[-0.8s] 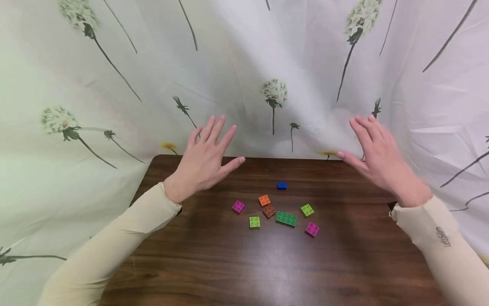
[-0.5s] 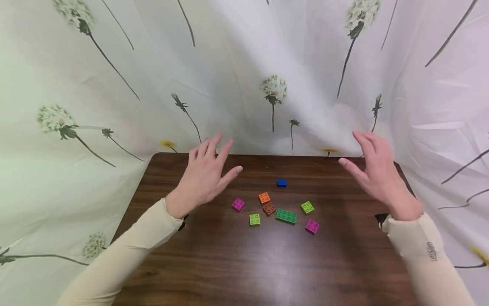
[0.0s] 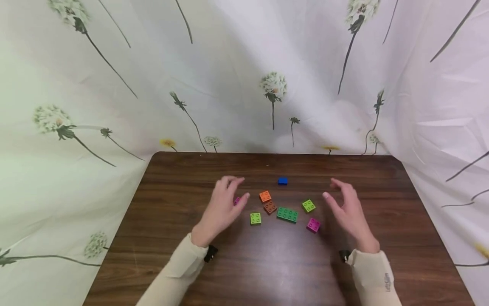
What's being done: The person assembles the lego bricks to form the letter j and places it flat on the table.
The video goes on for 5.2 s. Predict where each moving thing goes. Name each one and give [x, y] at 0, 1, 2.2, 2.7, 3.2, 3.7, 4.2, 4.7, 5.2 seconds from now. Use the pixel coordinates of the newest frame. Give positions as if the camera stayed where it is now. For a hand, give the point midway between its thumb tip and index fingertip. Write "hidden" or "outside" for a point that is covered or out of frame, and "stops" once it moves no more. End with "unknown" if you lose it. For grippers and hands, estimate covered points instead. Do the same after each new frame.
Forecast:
long dark green lego brick: [287, 215] [287, 215] [286, 215] [284, 220] [283, 223] [280, 226] [278, 227] stops
left hand: [237, 188] [260, 222] [263, 219] [265, 222] [266, 224] [266, 226] stops
right hand: [319, 186] [289, 217] [283, 218] [281, 222] [280, 224] [278, 227] [291, 225] [300, 225] [292, 220]

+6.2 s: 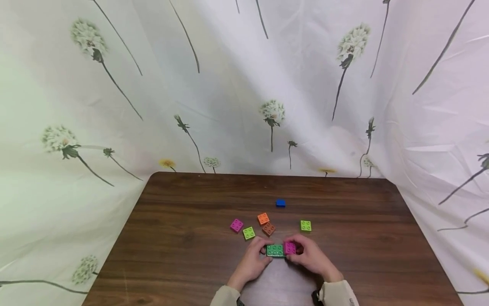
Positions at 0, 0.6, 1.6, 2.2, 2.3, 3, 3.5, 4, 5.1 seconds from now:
lime green square lego brick: [249, 233] [249, 233] [249, 233] [250, 232] [250, 233] [251, 242] [254, 241] [262, 245] [267, 248]
left hand: [263, 251] [262, 251] [262, 250] [242, 234] [243, 234] [244, 242] [247, 241] [257, 244] [262, 248]

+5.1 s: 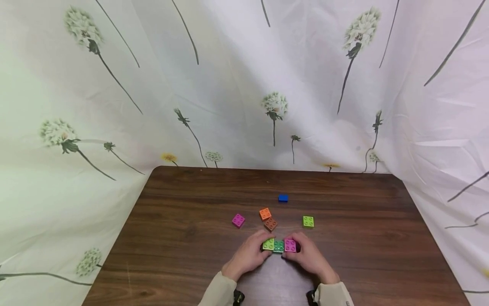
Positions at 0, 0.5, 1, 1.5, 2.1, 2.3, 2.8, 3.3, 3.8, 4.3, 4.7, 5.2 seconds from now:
lime green square lego brick: [308, 222] [308, 222] [308, 222] [308, 222] [308, 222] [308, 222] [308, 221] [308, 223] [308, 225] [309, 226] [310, 226] [306, 232]
right hand: [274, 248] [274, 248] [273, 247] [273, 247] [285, 238] [298, 226] [298, 219] [297, 223] [298, 226] [299, 226] [299, 227] [294, 233]

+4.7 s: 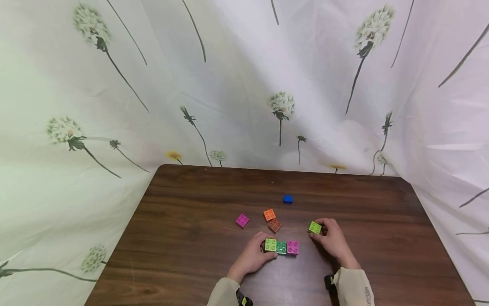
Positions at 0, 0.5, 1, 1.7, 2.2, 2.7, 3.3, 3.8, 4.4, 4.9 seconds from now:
lime green square lego brick: [315, 228] [311, 234] [298, 243] [294, 246] stops
right hand: [304, 228] [299, 235] [284, 243] [280, 246] [280, 247] [280, 247] [280, 247] [279, 248] stops

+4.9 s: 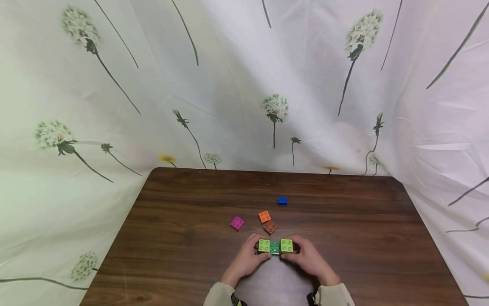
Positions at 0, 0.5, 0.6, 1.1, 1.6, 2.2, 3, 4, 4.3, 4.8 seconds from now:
magenta square lego brick: [238, 223] [238, 223] [238, 223] [237, 223] [239, 226] [238, 228] [264, 231] [285, 242] stops
left hand: [260, 247] [258, 246] [255, 244] [228, 222] [233, 225] [232, 228] [259, 231] [278, 242] stops

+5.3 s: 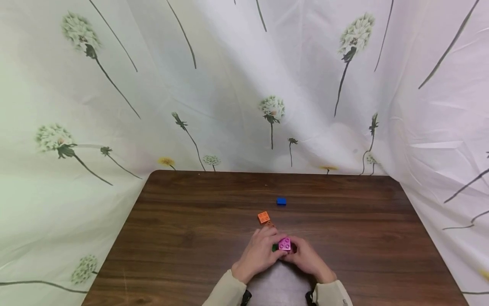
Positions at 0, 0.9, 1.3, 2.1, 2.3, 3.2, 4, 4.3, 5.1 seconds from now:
left hand: [277, 245] [277, 245] [277, 245] [267, 242] [255, 242] [252, 249] stops
right hand: [268, 249] [268, 248] [269, 250] [268, 250] [266, 250] [276, 237] [260, 229] stops

